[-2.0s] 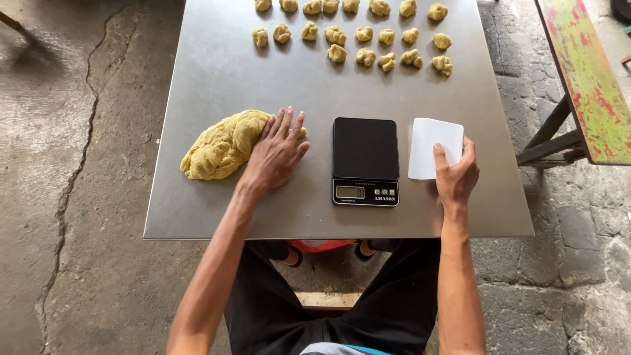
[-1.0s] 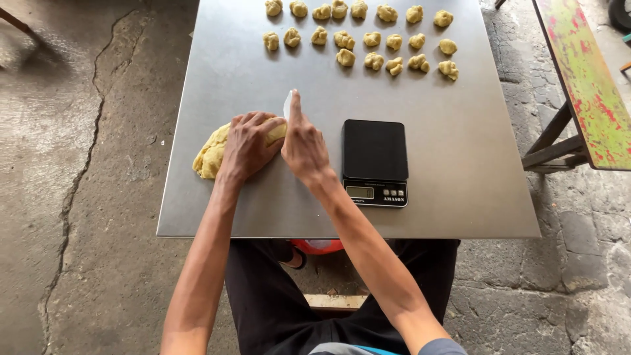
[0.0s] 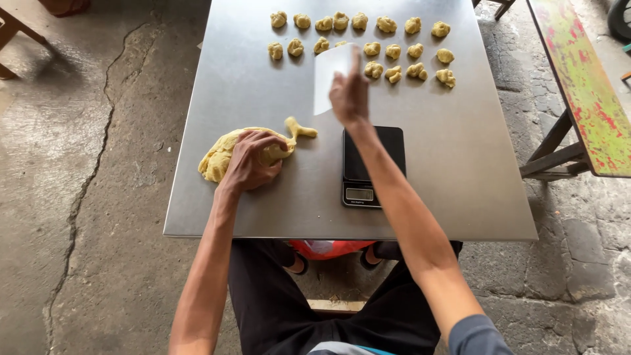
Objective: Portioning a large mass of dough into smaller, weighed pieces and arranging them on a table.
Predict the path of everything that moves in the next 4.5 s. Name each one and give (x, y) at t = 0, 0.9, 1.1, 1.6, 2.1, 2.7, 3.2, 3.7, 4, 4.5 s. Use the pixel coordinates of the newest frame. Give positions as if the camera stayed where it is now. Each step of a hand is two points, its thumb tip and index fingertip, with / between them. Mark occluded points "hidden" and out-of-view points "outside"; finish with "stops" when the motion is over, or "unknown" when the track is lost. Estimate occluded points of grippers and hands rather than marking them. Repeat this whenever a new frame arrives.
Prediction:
large yellow dough mass: (233, 154) (233, 157) (233, 155) (248, 156) stops
white plastic dough scraper: (333, 79) (285, 121) (284, 102) (462, 122) (458, 127) (454, 128) stops
small dough portion: (300, 129) (300, 129) (300, 129) (311, 135) (323, 156) (317, 152) (362, 149) stops
left hand: (277, 164)/(285, 152) (286, 170)/(289, 154) (295, 166)/(286, 139) (320, 140)/(302, 130) (322, 162)/(337, 142) (329, 159)/(326, 143) (365, 154)/(366, 143) (298, 114)/(313, 98) (278, 117)/(282, 105) (281, 117)/(286, 110)
right hand: (339, 73)/(357, 43) (298, 130)/(278, 103) (296, 113)/(285, 78) (471, 127)/(502, 108) (469, 131)/(496, 119) (466, 130)/(491, 119) (464, 130)/(488, 118) stops

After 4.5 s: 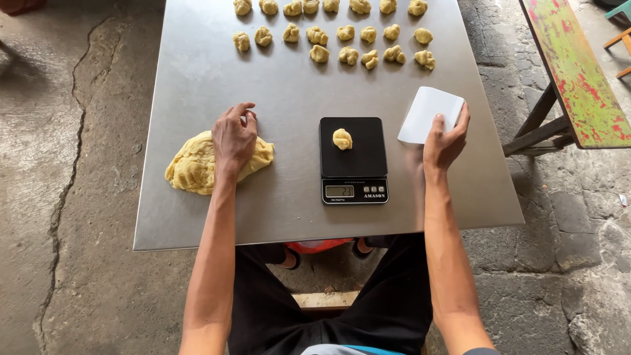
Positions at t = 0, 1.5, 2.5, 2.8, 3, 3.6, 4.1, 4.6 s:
white plastic dough scraper: (431, 116) (312, 173) (283, 106) (286, 129) (279, 127) (407, 98) (440, 123) (438, 122)
small dough portion: (342, 139) (290, 174) (285, 177) (284, 174) (286, 181) (282, 173) (343, 153) (345, 149)
left hand: (250, 115)/(255, 107) (293, 180)/(297, 168) (288, 186)/(292, 177) (286, 183)/(289, 174) (289, 187)/(291, 177) (290, 181)/(273, 147) (357, 161)/(367, 131) (286, 154)/(296, 145)
right hand: (442, 115)/(464, 102) (320, 176)/(322, 137) (291, 108)/(290, 74) (295, 131)/(291, 94) (289, 131)/(281, 99) (418, 96)/(444, 71) (453, 125)/(479, 111) (451, 124)/(475, 110)

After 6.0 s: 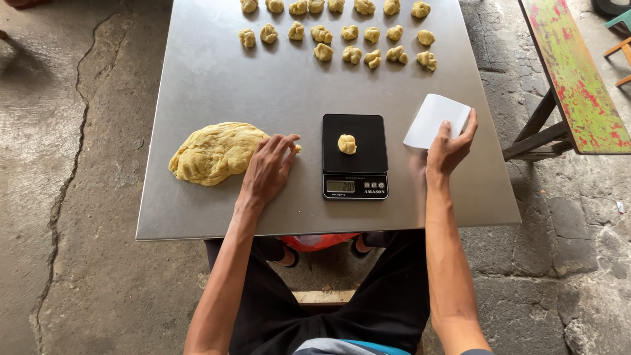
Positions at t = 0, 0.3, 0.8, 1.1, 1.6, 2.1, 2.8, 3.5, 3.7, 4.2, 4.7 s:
white plastic dough scraper: (437, 122) (436, 123) (434, 128) (310, 170) (283, 120) (349, 102) (443, 125) (438, 126) stops
tiny dough scrap: (297, 149) (293, 158) (294, 171) (292, 170) hidden hidden hidden (280, 169) stops
tiny dough scrap: hidden hidden hidden hidden hidden (290, 150) (308, 146) (338, 151) stops
left hand: (294, 153)/(301, 138) (291, 159)/(295, 142) (293, 172)/(293, 153) (292, 172)/(289, 152) (287, 175)/(284, 159) (280, 167)/(285, 159) (306, 152)/(308, 146) (270, 119)/(279, 107) (272, 122)/(280, 111) (274, 124)/(282, 115) (332, 162)/(350, 141)
right hand: (449, 123)/(474, 110) (449, 124)/(473, 110) (441, 138)/(482, 115) (320, 177)/(320, 133) (290, 138)/(288, 97) (357, 98)/(379, 63) (454, 130)/(481, 116) (449, 128)/(475, 114) stops

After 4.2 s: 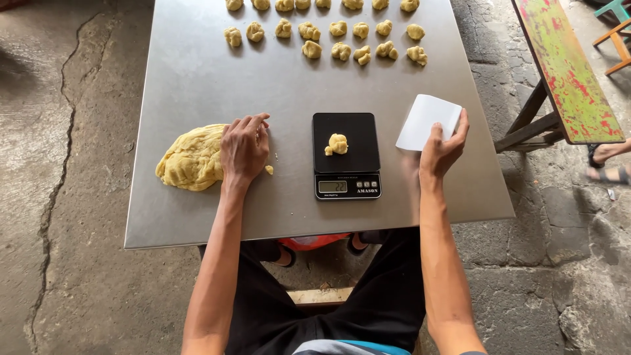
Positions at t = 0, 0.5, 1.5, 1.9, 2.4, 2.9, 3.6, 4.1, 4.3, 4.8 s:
small dough portion: (338, 144) (337, 145) (297, 54) (298, 52) (286, 47) (286, 49) (289, 50) (289, 53) (288, 56) (288, 62)
left hand: (261, 126)/(269, 117) (322, 164)/(339, 142) (262, 71)/(265, 65) (314, 85)/(319, 58) (299, 75)/(294, 55) (300, 70)/(294, 38) (297, 69)/(289, 37) (298, 69)/(291, 51) (295, 71)/(292, 61) (290, 76)/(294, 44)
right hand: (439, 125)/(463, 110) (437, 125)/(461, 109) (436, 124)/(458, 108) (436, 124)/(458, 109) (436, 123)/(457, 108) (436, 124)/(456, 108) (434, 125)/(454, 108) (435, 125)/(455, 109) (434, 125)/(454, 109) (431, 126)/(450, 109)

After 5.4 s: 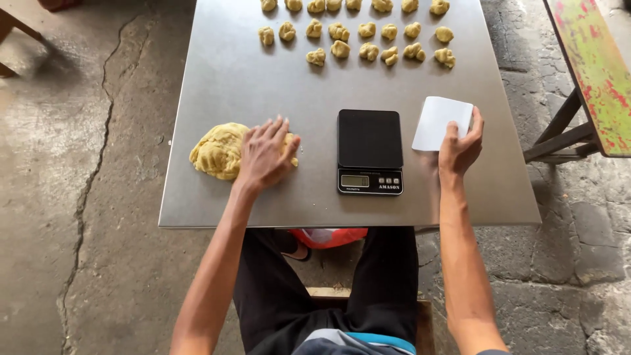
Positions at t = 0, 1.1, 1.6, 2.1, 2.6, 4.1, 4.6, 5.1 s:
large yellow dough mass: (231, 151) (231, 146) (237, 150) (240, 152) (232, 148) (236, 149) (238, 147) (243, 148)
left hand: (300, 140)/(288, 122) (299, 84)/(285, 68) (317, 150)/(302, 130) (327, 179)/(314, 149) (315, 81)/(299, 65) (334, 98)/(318, 74) (337, 141)/(317, 117) (324, 211)/(313, 179)

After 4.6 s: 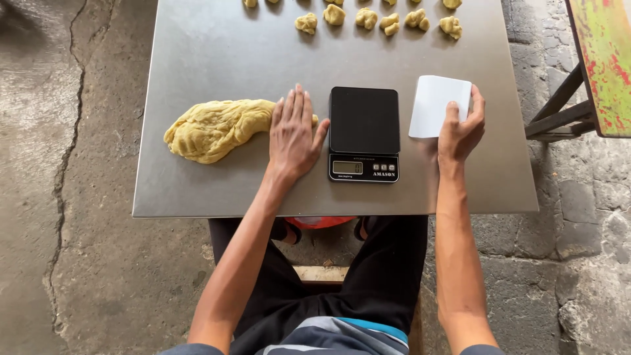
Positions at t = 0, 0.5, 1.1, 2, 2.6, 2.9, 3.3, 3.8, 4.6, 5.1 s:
left hand: (329, 123)/(308, 94) (314, 202)/(302, 167) (318, 82)/(305, 57) (321, 157)/(303, 129) (322, 144)/(304, 113) (318, 76)/(299, 49) (317, 83)/(293, 55) (309, 145)/(302, 127) (311, 101)/(301, 72) (298, 68)/(274, 40)
right hand: (453, 102)/(472, 85) (454, 102)/(472, 85) (456, 104)/(470, 87) (454, 101)/(467, 88) (449, 103)/(462, 90) stops

